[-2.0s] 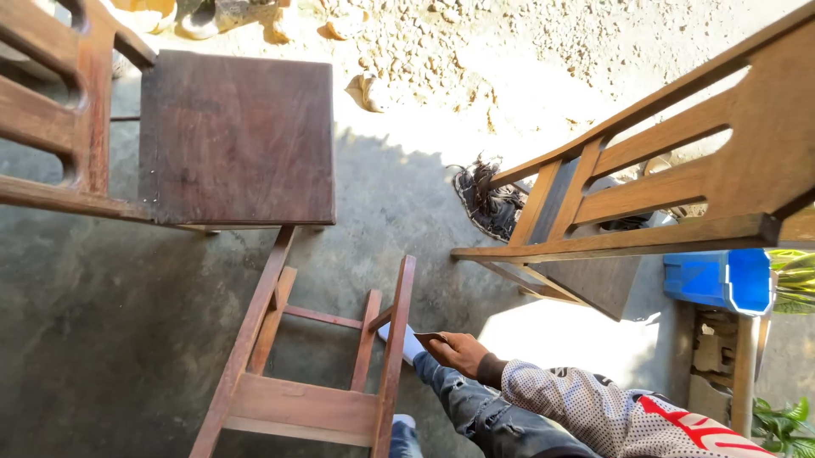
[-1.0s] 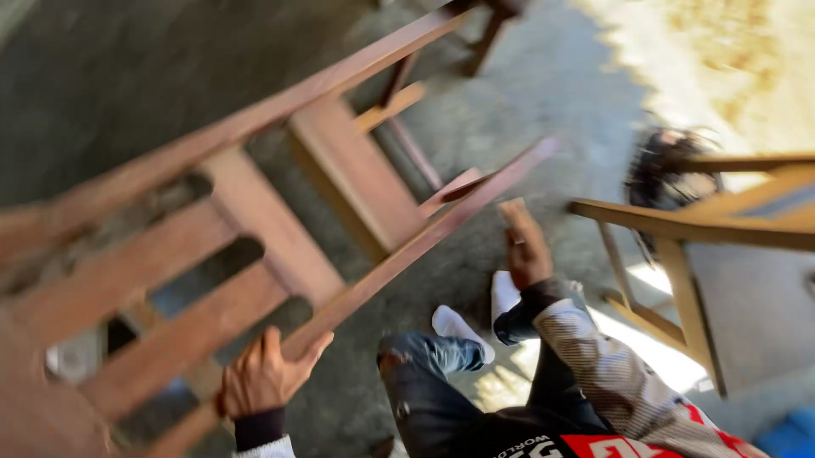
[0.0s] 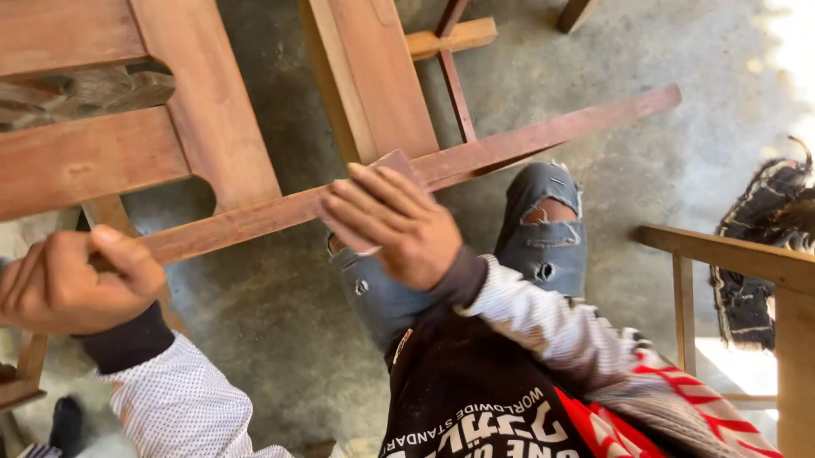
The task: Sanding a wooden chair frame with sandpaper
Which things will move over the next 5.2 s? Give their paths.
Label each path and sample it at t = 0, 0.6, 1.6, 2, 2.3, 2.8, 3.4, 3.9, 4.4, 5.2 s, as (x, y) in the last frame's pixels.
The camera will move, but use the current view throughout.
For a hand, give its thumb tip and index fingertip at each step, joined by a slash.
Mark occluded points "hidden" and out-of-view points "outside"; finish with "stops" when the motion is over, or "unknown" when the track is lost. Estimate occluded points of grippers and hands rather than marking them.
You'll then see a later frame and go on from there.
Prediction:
reddish-brown sandpaper piece: (379, 201) (581, 134) (588, 117) (447, 186) (570, 129) (638, 123) (492, 149) (515, 160) (554, 131) (431, 189)
left hand: (96, 233)/(101, 276) (88, 254)/(98, 275) (78, 250)/(95, 271) unknown
right hand: (384, 226)/(347, 196) (566, 158)/(561, 126) (567, 142)/(568, 105) (450, 190)/(441, 155) (531, 171)/(524, 136) (596, 138)/(597, 109) (493, 173)/(490, 131) (530, 164)/(518, 135) (573, 125)/(566, 103) (458, 160)/(449, 133)

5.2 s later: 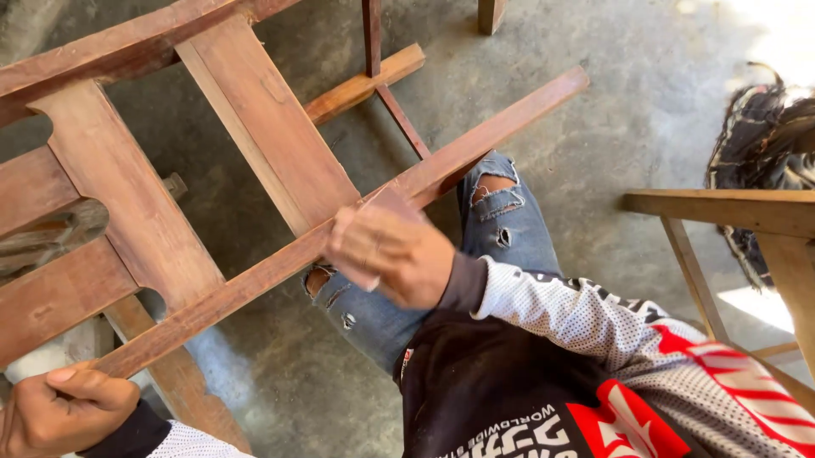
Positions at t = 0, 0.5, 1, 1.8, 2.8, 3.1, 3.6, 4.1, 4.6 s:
reddish-brown sandpaper piece: (374, 234) (345, 239) (368, 233) (502, 137) (288, 276) (441, 180) (507, 141) (556, 97) (569, 75)
left hand: (48, 371)/(74, 401) (43, 366)/(70, 396) (49, 378)/(71, 407) (68, 369)/(84, 395) (63, 363)/(80, 384) (56, 371)/(79, 392) (57, 372)/(81, 395) (297, 295)/(275, 273) (319, 256)/(285, 234)
right hand: (392, 199)/(374, 178) (363, 213)/(339, 188) (389, 208)/(365, 178) (518, 141)/(491, 111) (308, 298)/(265, 273) (412, 208)/(385, 194) (475, 173)/(462, 140) (549, 126)/(513, 92) (539, 95)/(529, 63)

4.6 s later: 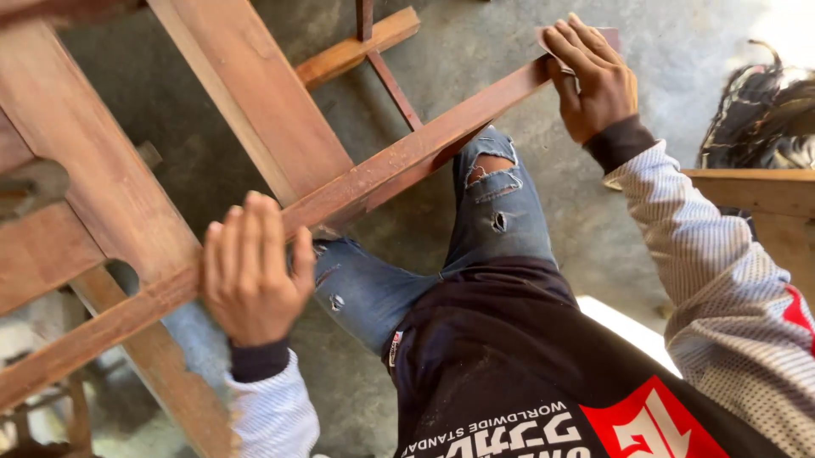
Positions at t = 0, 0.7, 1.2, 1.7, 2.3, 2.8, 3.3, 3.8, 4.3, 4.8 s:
reddish-brown sandpaper piece: (577, 53) (416, 98) (541, 37) outside (413, 145) (428, 112) (508, 73) outside (556, 26) (445, 90)
left hand: (310, 232)/(274, 207) (257, 154)/(256, 182) (206, 22)/(181, 48) (202, 15)/(180, 42) (219, 31)/(193, 53) (209, 22)/(190, 47) (234, 44)/(197, 59) (200, 11)/(181, 40) (190, 5)/(176, 31) (196, 17)/(178, 42)
right hand: (545, 74)/(536, 40) (399, 143)/(382, 100) (525, 71)/(504, 74) (538, 32)/(512, 44) (419, 150)/(391, 146) (425, 126)/(395, 128) (511, 90)/(477, 100) (529, 29)/(515, 51) (541, 45)/(520, 56) (442, 98)/(422, 99)

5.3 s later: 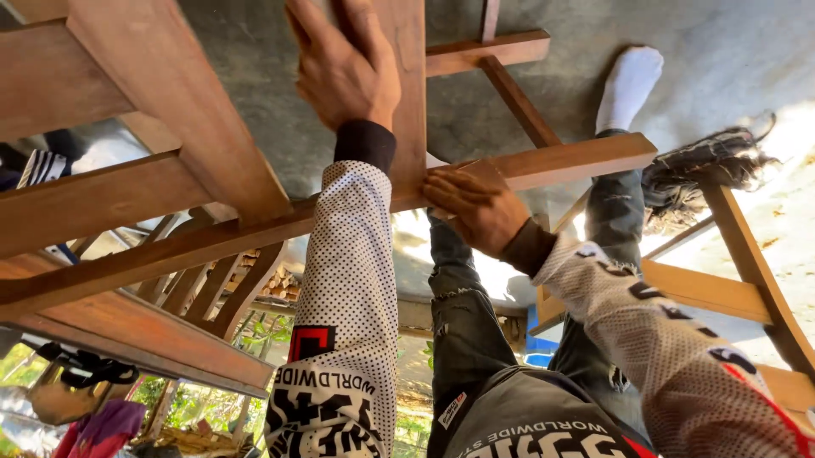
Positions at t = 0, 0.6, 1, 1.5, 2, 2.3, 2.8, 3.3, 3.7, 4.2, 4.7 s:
reddish-brown sandpaper piece: (469, 184) (562, 172) (529, 178) (646, 159) (657, 155) (514, 184) (474, 170) (495, 166) (476, 175) (567, 151) (635, 147)
right hand: (462, 206)/(434, 184) (538, 187)/(510, 166) (516, 186)/(492, 173) (607, 169)/(610, 161) (615, 153)/(598, 145) (494, 204)/(490, 181) (462, 192)/(448, 169) (492, 181)/(477, 164) (473, 186)/(463, 168) (551, 173)/(546, 174) (590, 154)/(576, 144)

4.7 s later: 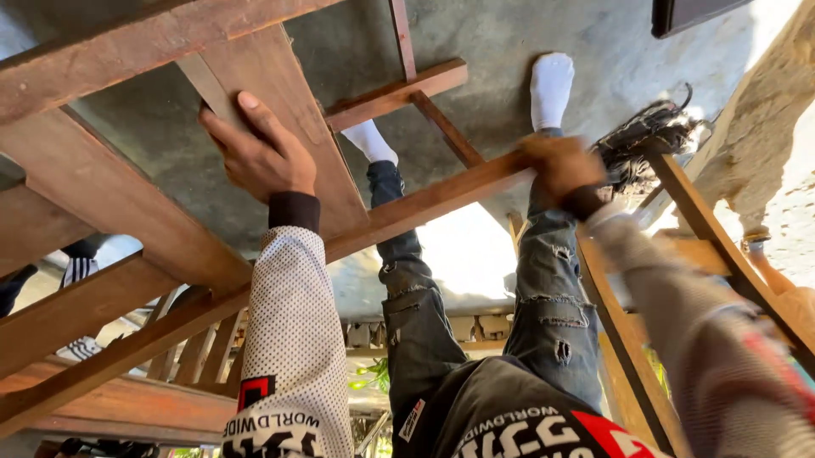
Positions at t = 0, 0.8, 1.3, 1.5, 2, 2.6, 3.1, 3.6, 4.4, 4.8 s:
reddish-brown sandpaper piece: (548, 150) (415, 216) (404, 221) (487, 187) (495, 190) (365, 242) (336, 255) (391, 226) (459, 191) (491, 175)
left hand: (249, 101)/(207, 102) (246, 105)/(208, 100) (250, 106)/(211, 98) (254, 108)/(213, 99) (265, 109)/(213, 99) (276, 115)/(216, 97) (282, 123)/(222, 102) (276, 115)/(210, 100) (264, 115)/(205, 100) (259, 114)/(199, 96)
right hand: (511, 164)/(499, 157) (397, 243)/(381, 215) (378, 243)/(363, 227) (457, 205)/(434, 194) (465, 204)/(447, 191) (330, 270)/(318, 245) (320, 271)/(306, 257) (377, 238)/(368, 233) (445, 204)/(422, 199) (459, 184)/(452, 180)

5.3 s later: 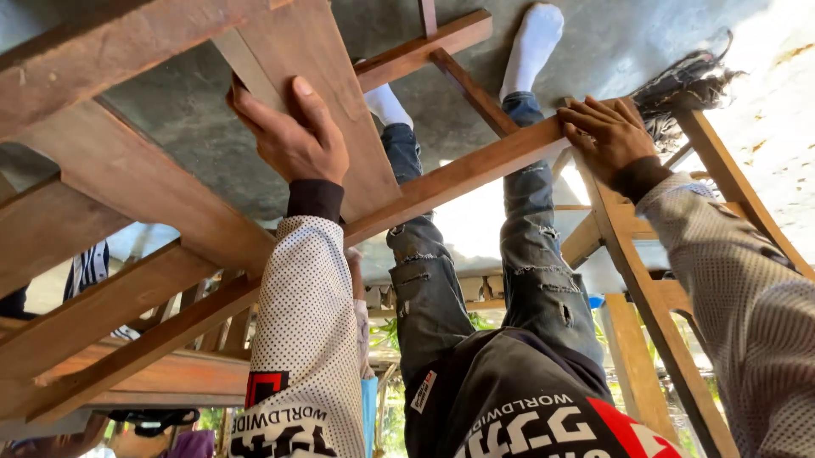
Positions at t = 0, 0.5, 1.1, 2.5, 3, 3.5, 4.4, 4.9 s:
reddish-brown sandpaper piece: (604, 120) (510, 157) (472, 180) (543, 145) (604, 115) (610, 119) (620, 110) (736, 96)
right hand: (552, 138)/(541, 117) (496, 170)/(481, 151) (464, 200)/(446, 173) (522, 152)/(506, 139) (561, 127)/(550, 113) (558, 120)/(550, 124) (606, 131)/(588, 110) (669, 110)/(684, 93)

